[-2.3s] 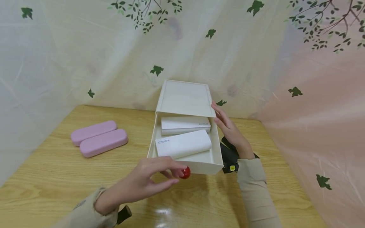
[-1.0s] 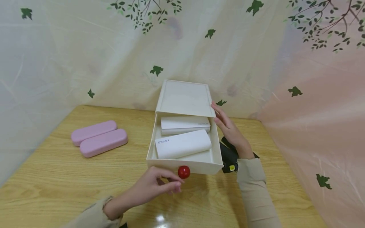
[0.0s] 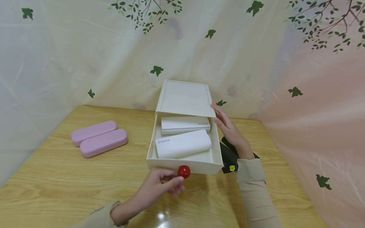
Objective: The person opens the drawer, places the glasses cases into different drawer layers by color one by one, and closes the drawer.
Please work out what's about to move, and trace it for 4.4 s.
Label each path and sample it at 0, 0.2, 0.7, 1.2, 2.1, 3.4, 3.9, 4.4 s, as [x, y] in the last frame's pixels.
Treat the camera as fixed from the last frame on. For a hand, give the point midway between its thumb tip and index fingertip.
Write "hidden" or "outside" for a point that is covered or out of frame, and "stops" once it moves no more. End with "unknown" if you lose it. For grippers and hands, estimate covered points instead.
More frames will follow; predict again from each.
white drawer with red knob: [185, 165] [185, 164] [185, 161] [185, 159] [184, 153] [185, 141] [185, 135] [186, 129]
left hand: [185, 181] [185, 180] [185, 176] [186, 174] [184, 164] [186, 151] [186, 143] [187, 137]

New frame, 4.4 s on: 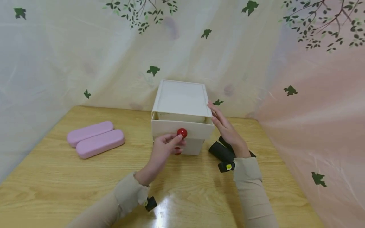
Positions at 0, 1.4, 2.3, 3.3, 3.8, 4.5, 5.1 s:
white drawer with red knob: [182, 129] [182, 123] stops
left hand: [183, 137] [184, 129] [183, 128] [184, 128] [185, 132] [181, 136] [176, 143]

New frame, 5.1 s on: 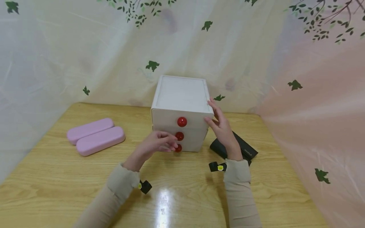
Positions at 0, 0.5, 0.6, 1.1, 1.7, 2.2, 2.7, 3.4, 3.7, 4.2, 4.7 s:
white drawer with red knob: [181, 134] [181, 134] [182, 134] [182, 134] [187, 137] [187, 137] [187, 136] [188, 137] [187, 138] [186, 143] [186, 148]
left hand: [176, 140] [181, 141] [182, 140] [182, 138] [184, 139] [184, 138] [184, 139] [184, 140] [184, 140] [184, 145] [185, 151]

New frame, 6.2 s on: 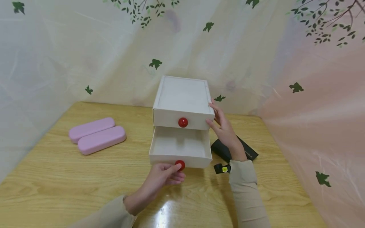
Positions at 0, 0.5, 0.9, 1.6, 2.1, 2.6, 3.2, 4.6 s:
white drawer with red knob: [181, 160] [181, 165] [181, 167] stops
left hand: [183, 169] [182, 173] [182, 175] [181, 176] [179, 177] [181, 179] [169, 178] [127, 135]

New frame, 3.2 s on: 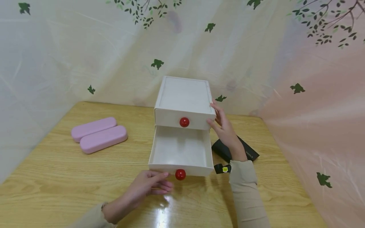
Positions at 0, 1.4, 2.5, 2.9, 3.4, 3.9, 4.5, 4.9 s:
pink glasses case: [104, 139] [104, 139] [104, 139] [109, 139] [115, 144] [116, 144] [119, 144] [119, 143]
left hand: [170, 177] [128, 135] [117, 133] [114, 135] [118, 139] stops

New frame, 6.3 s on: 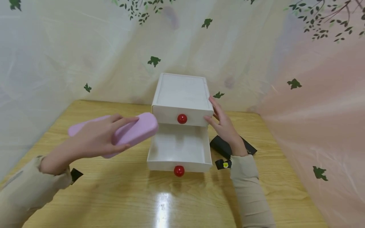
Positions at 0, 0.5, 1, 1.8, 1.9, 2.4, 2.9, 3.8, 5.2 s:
pink glasses case: [130, 134] [146, 134] [156, 134] [167, 136] [169, 136] [175, 138] [180, 139] [180, 144] [180, 137]
left hand: [135, 133] [150, 134] [160, 135] [170, 138] [172, 139] [178, 140] [183, 142] [183, 146] [181, 137]

